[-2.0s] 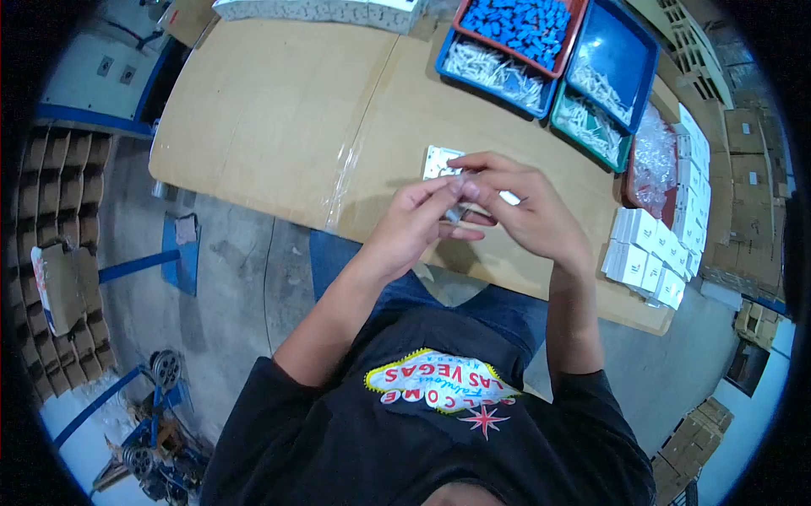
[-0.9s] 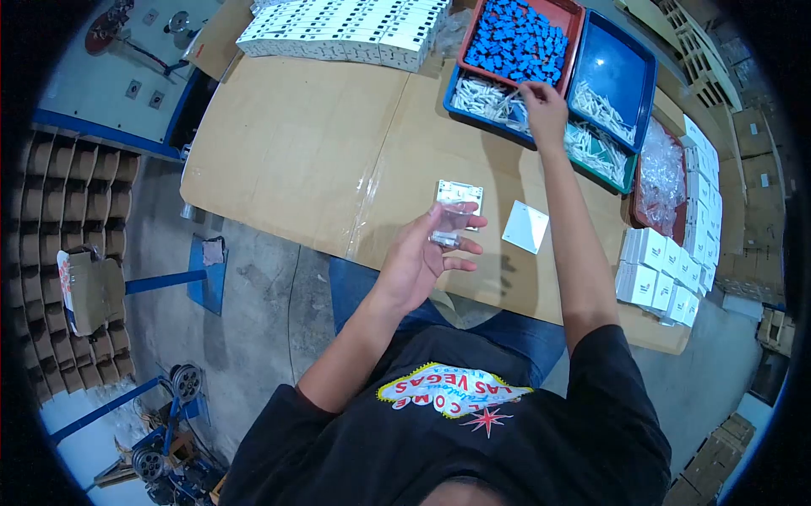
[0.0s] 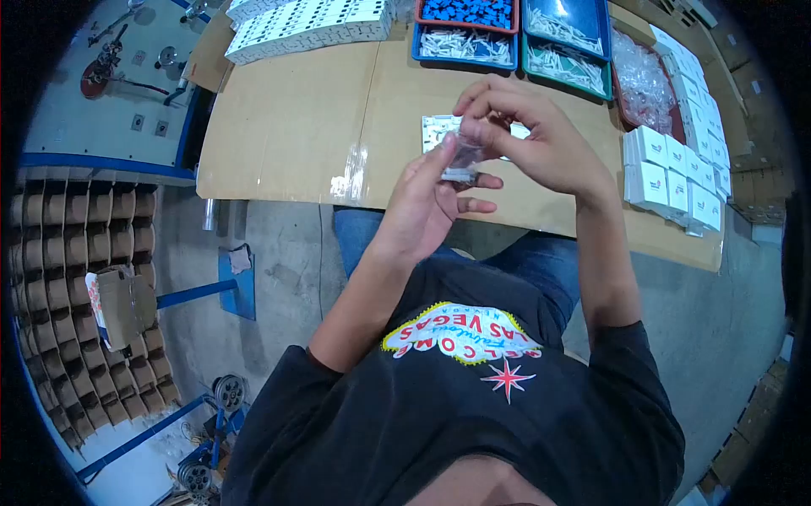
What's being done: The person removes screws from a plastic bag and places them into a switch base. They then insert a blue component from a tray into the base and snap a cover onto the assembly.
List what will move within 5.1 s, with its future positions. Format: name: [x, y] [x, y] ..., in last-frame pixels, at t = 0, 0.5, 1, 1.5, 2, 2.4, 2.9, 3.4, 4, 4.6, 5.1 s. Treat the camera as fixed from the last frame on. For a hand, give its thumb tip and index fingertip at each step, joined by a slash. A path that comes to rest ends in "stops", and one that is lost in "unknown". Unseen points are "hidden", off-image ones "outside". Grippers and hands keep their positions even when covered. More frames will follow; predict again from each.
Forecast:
small clear plastic bag of screws: [461, 158] [481, 151] [486, 141] [481, 151] [474, 152] [476, 154] [475, 171] [458, 187] [455, 152] [445, 136] [448, 137]
left hand: [437, 135]/[482, 138] [466, 136]/[477, 128] [465, 131]/[470, 121] [466, 143]/[468, 135] [460, 141]/[462, 135] [465, 143]/[465, 136] [468, 159]/[468, 155] [469, 188]/[466, 171] [442, 151]/[440, 146] [435, 136]/[433, 128] [439, 138]/[437, 128]
right hand: [472, 137]/[470, 131] [509, 143]/[508, 129] [512, 139]/[509, 126] [497, 152]/[495, 140] [490, 149]/[489, 141] [488, 149]/[486, 141] [483, 169]/[482, 161] [479, 190]/[472, 183] [466, 155]/[461, 151] [455, 131]/[452, 127] [459, 136]/[458, 131]

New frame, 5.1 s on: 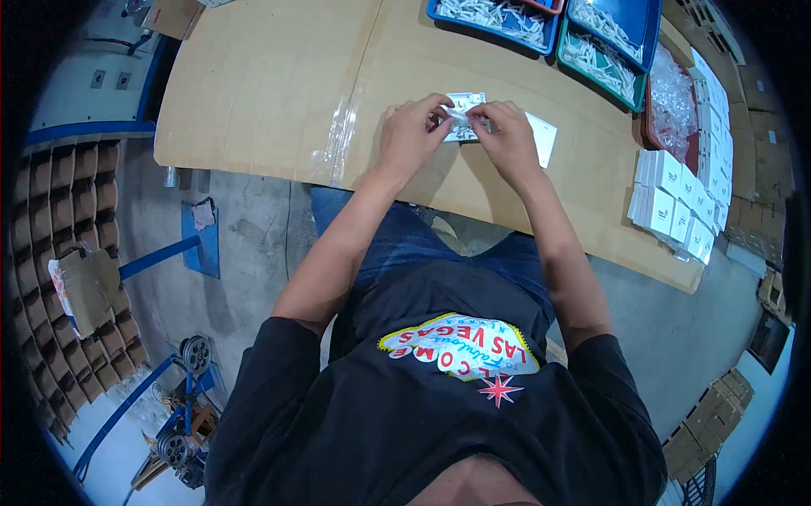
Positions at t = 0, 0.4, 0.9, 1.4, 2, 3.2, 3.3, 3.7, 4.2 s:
small clear plastic bag of screws: [460, 120] [468, 125] [475, 130] [476, 134] [477, 135] [482, 140] stops
white square switch base: [463, 116] [468, 117] [475, 123] [478, 129] [478, 130] stops
left hand: [450, 121]/[450, 108] [458, 129]/[455, 121] [464, 134]/[461, 123] [477, 154]/[470, 129] [478, 156]/[470, 132] [496, 160]/[451, 92] [494, 161]/[453, 96] [492, 157]/[455, 99] [493, 156]/[455, 105]
right hand: [475, 123]/[474, 116] [484, 124]/[482, 118] [495, 130]/[493, 124] [498, 138]/[497, 132] [498, 142]/[496, 138] [515, 72]/[513, 70] [522, 35]/[521, 30] outside outside

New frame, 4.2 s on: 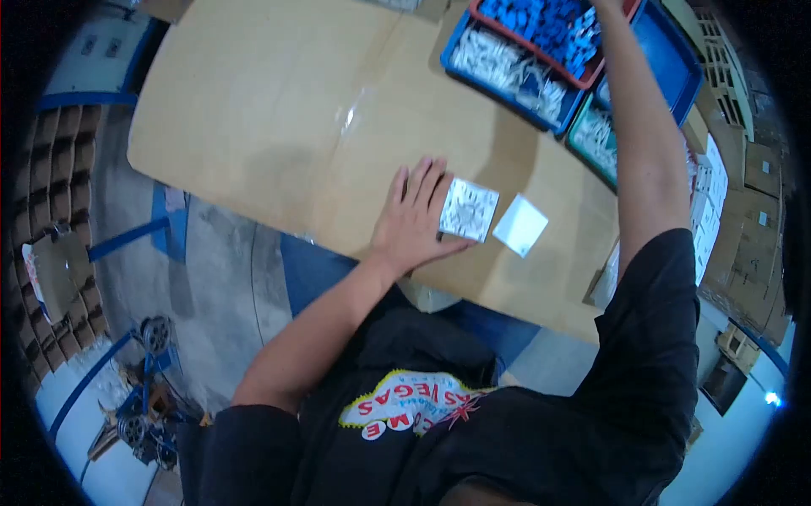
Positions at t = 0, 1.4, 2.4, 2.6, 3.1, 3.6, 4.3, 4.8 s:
small clear plastic bag of screws: [469, 211] [469, 211] [469, 211] [469, 211] [469, 211] [469, 211] [475, 231] [487, 293]
white square switch base: [469, 210] [469, 210] [469, 210] [469, 210] [469, 210] [469, 210] [475, 236] [484, 301]
white square cover: [521, 225] [521, 225] [521, 225] [521, 225] [521, 225] [517, 226] [567, 291] [570, 320]
small blue connector: hidden [469, 194] [456, 189] [455, 189] [454, 190] [455, 190] [469, 216] [494, 280]
left hand: [472, 242]/[446, 177] [467, 242]/[446, 177] [462, 239]/[446, 177] [462, 239]/[447, 178] [462, 238]/[448, 178] [468, 241]/[446, 179] [474, 282]/[467, 202] [475, 311]/[501, 260]
right hand: outside [472, 206]/[477, 188] [460, 203]/[460, 189] [461, 201]/[459, 188] [467, 210]/[464, 188] [513, 255]/[528, 227] [588, 286]/[584, 265] [565, 350]/[580, 267]

